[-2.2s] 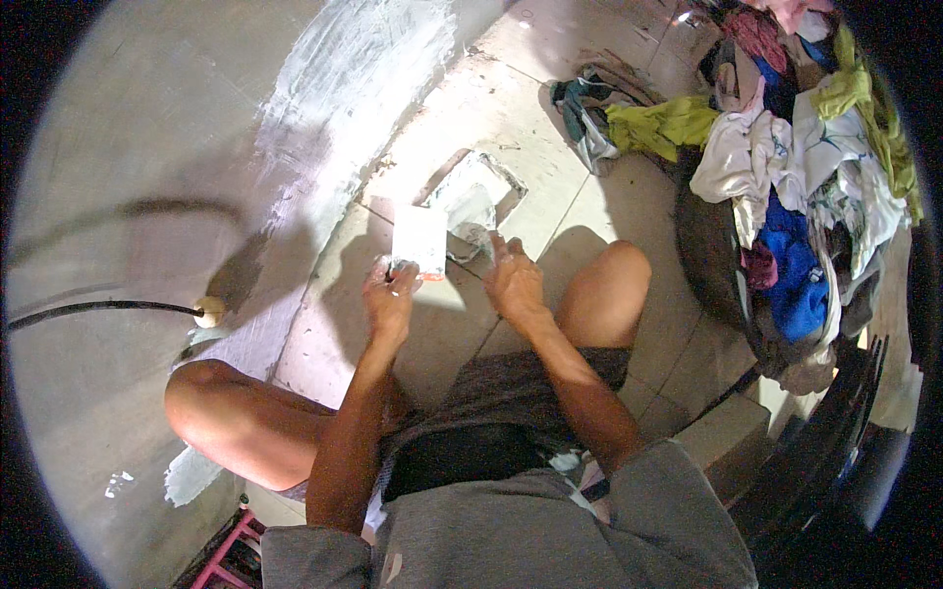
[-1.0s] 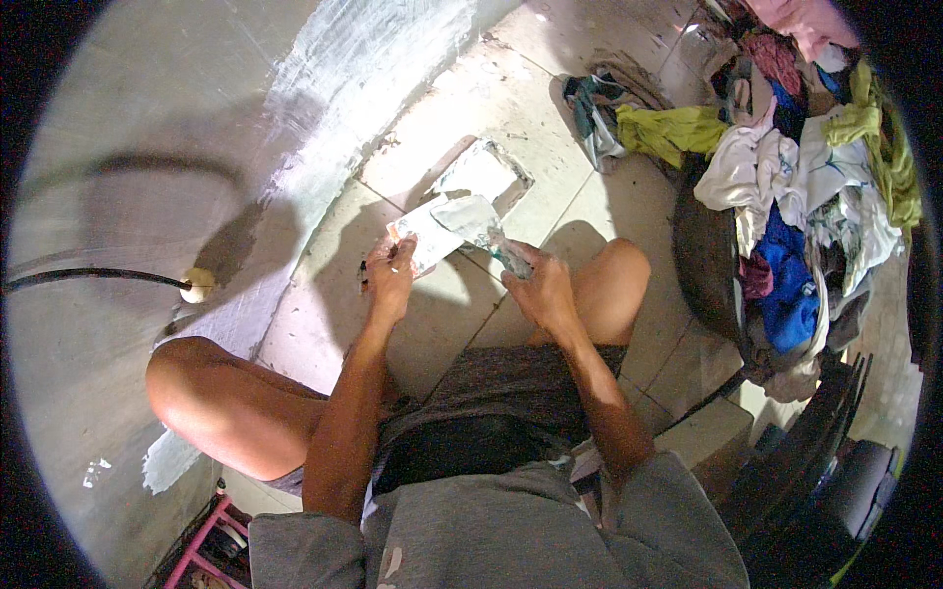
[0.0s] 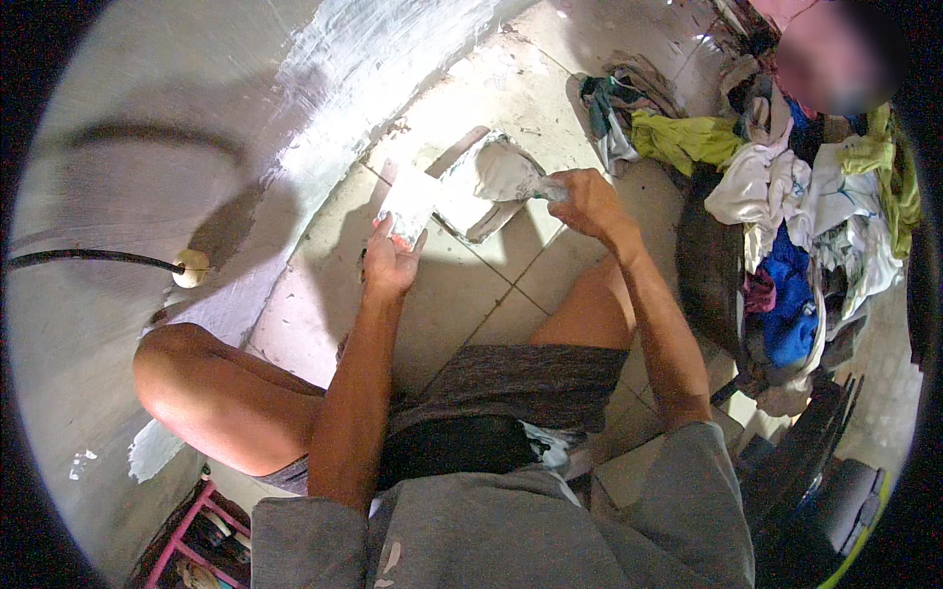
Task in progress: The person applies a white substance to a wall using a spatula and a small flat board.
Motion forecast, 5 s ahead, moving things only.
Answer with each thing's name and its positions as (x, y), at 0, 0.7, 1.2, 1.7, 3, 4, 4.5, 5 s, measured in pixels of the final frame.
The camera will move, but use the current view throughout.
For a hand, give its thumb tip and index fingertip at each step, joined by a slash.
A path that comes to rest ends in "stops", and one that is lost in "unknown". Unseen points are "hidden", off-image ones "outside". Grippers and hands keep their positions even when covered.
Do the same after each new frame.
putty knife with green handle: (525, 183) (499, 199) (490, 216) (499, 209) (479, 211) stops
flat white scraper board with orange edge: (408, 203) (409, 198) (411, 196) (392, 193) (398, 186) (399, 185) (410, 188) (419, 193)
left hand: (387, 213)/(396, 208) (391, 200)/(392, 198) (391, 202)/(399, 194) (370, 204)/(379, 197) (373, 196)/(382, 188) (376, 188)/(382, 185) (384, 187)/(386, 193) (393, 191)/(395, 196)
right hand: (559, 207)/(552, 182) (517, 224)/(517, 199) (503, 241)/(505, 213) (514, 237)/(522, 209) (498, 237)/(501, 211) stops

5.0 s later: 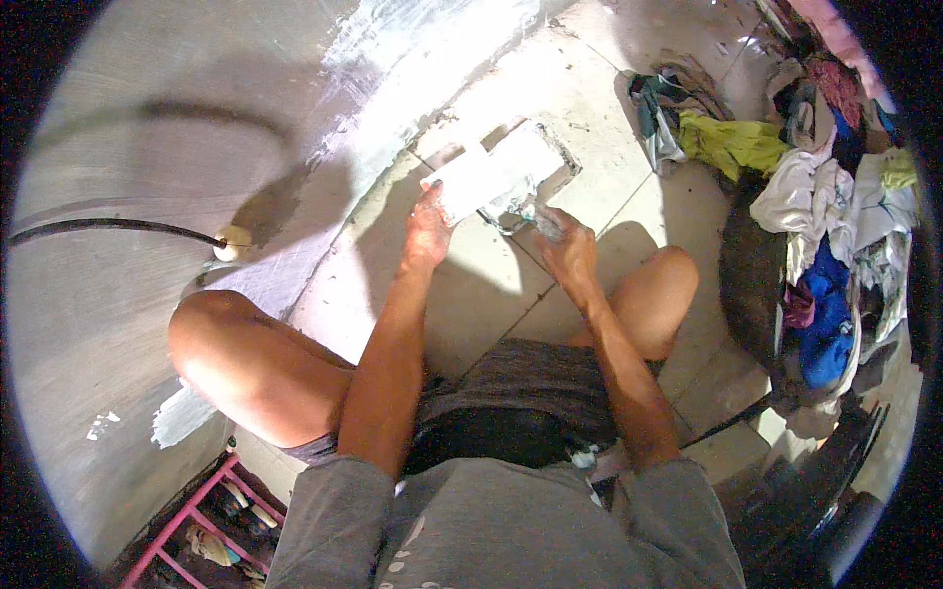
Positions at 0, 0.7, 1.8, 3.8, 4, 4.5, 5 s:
putty knife with green handle: (528, 211) (528, 210) (541, 202) (426, 146) (417, 131) (471, 138) (458, 149)
flat white scraper board with orange edge: (466, 183) (469, 194) (435, 188) (388, 322) (396, 326) stops
left hand: (439, 180)/(441, 184) (444, 191)/(451, 187) (415, 196)/(417, 196) (360, 339)/(356, 342) (368, 338)/(362, 343) (371, 338)/(369, 336) (371, 337)/(360, 341)
right hand: (538, 233)/(546, 211) (538, 232)/(547, 209) (549, 235)/(559, 207) (443, 160)/(446, 150) (435, 135)/(440, 129) (503, 177)/(504, 150) (479, 162)/(481, 154)

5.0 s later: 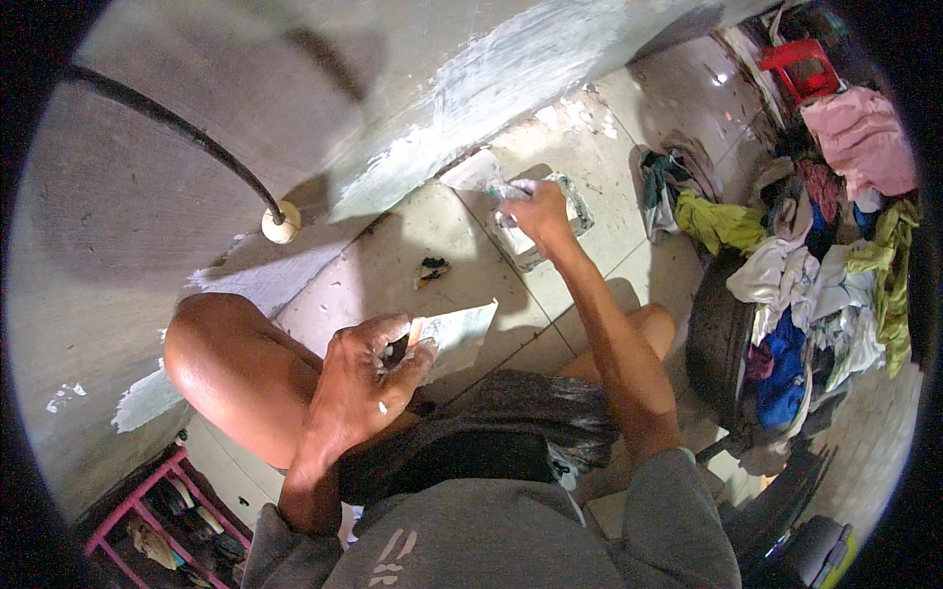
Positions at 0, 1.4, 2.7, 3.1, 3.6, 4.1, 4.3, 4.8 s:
putty knife with green handle: (492, 186) (474, 187) (508, 157) (483, 219) (500, 179) (485, 119) (513, 143) (491, 190)
right hand: (509, 202)/(510, 195) (487, 207)/(488, 204) (542, 190)/(535, 181) (499, 239)/(495, 234) (512, 195)/(510, 197) (497, 88)/(490, 97) (554, 161)/(535, 158) (503, 210)/(505, 207)

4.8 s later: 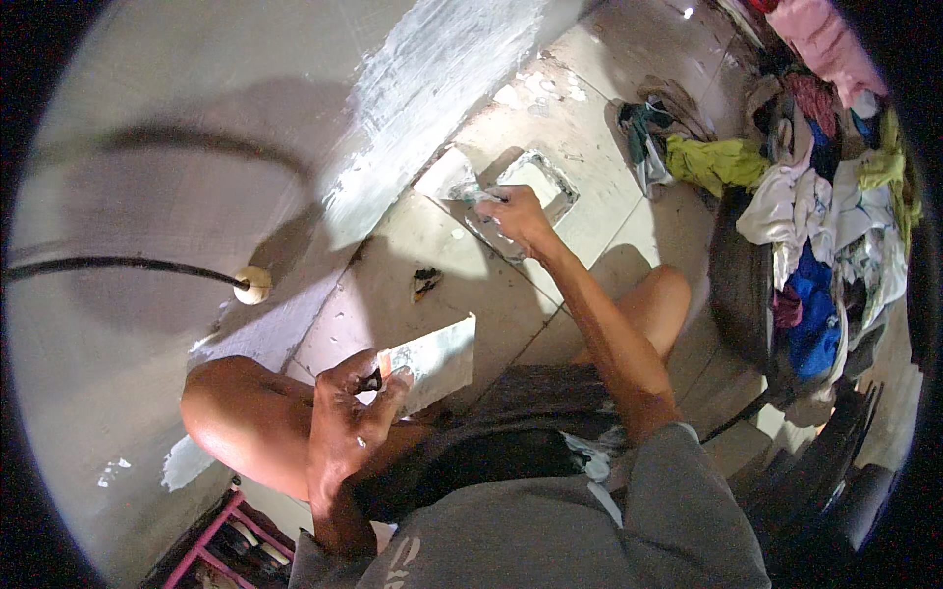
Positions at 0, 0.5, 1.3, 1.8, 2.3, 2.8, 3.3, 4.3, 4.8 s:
putty knife with green handle: (464, 188) (450, 173) (464, 208) (422, 200) (402, 177) (493, 190) (462, 165) (482, 139) (440, 201)
flat white scraper board with orange edge: (430, 367) (439, 363) (456, 398) (450, 409) (454, 417) (447, 405) (445, 400) (457, 394) (454, 397)
left hand: (400, 377)/(398, 379) (412, 380)/(413, 377) (429, 405)/(422, 396) (424, 415)/(416, 409) (431, 425)/(421, 417) (419, 416)/(409, 409) (414, 412)/(403, 411) (429, 402)/(422, 399) (423, 406)/(418, 406)
right hand: (480, 206)/(484, 202) (469, 193)/(475, 189) (490, 227)/(486, 223) (445, 219)/(446, 214) (446, 193)/(444, 182) (515, 211)/(513, 204) (475, 180)/(480, 180) (511, 178)/(505, 166) (456, 221)/(456, 217)

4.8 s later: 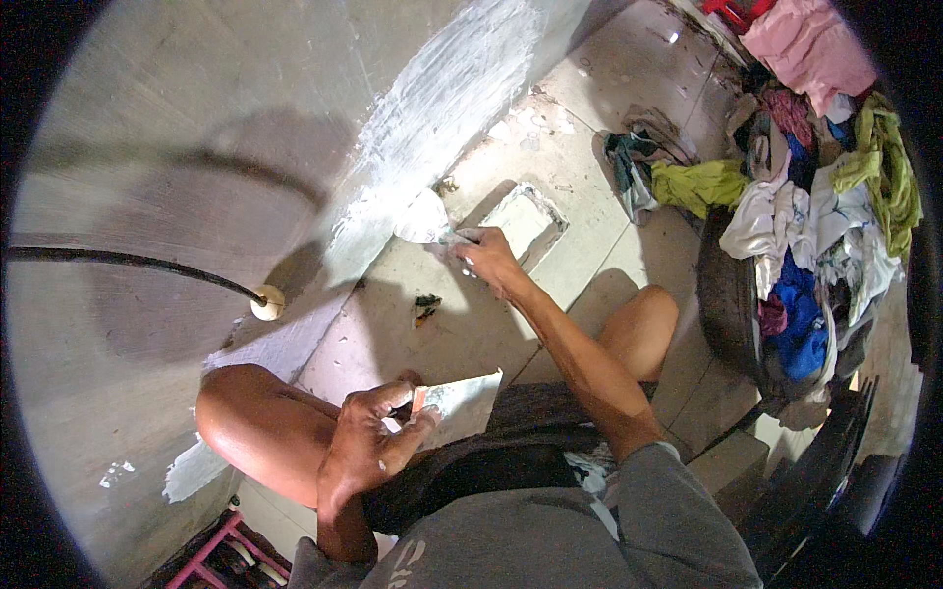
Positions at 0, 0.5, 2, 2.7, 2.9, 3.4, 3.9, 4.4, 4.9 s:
putty knife with green handle: (441, 231) (424, 211) (481, 212) (465, 169) (488, 219) (466, 196) (460, 186) (461, 161) (489, 211)
flat white scraper board with orange edge: (457, 408) (463, 417) (450, 421) (455, 428) (464, 428) (458, 422) (463, 420) (472, 416) (467, 423)
left hand: (428, 416)/(422, 416) (437, 425)/(422, 420) (418, 423)/(418, 435) (421, 436)/(403, 445) (426, 430)/(408, 438) (422, 426)/(424, 426) (430, 423)/(431, 426) (439, 418)/(429, 424) (438, 420)/(420, 433)
right hand: (456, 249)/(455, 246) (447, 232)/(444, 227) (491, 226)/(486, 228) (488, 175)/(484, 182) (509, 228)/(502, 233) (474, 203)/(473, 209) (473, 198)/(470, 201) (479, 160)/(474, 167) (514, 221)/(506, 224)

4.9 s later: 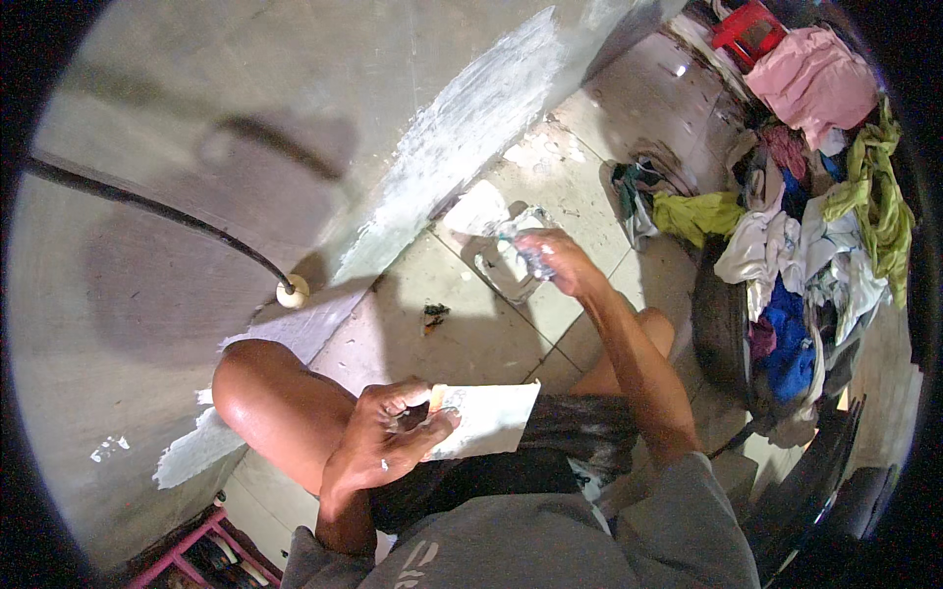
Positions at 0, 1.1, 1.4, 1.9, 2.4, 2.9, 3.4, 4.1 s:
putty knife with green handle: (502, 228) (521, 227) (492, 217) (412, 231) (511, 215) (502, 175) (544, 147) (489, 139)
flat white scraper board with orange edge: (482, 418) (473, 421) (440, 412) (351, 392) (397, 396) (413, 396) (417, 392) (404, 392)
left hand: (454, 415)/(436, 427) (444, 417)/(444, 420) (393, 409)/(393, 415) (292, 375)/(290, 370) (344, 391)/(343, 377) (366, 388)/(365, 382) (369, 386)/(370, 376) (355, 382)/(358, 370)
right hand: (526, 239)/(518, 242) (541, 247)/(529, 245) (490, 244)/(484, 238) (399, 264)/(423, 244) (532, 222)/(522, 225) (529, 175)/(520, 180) (587, 167)/(569, 168) (472, 175)/(496, 157)

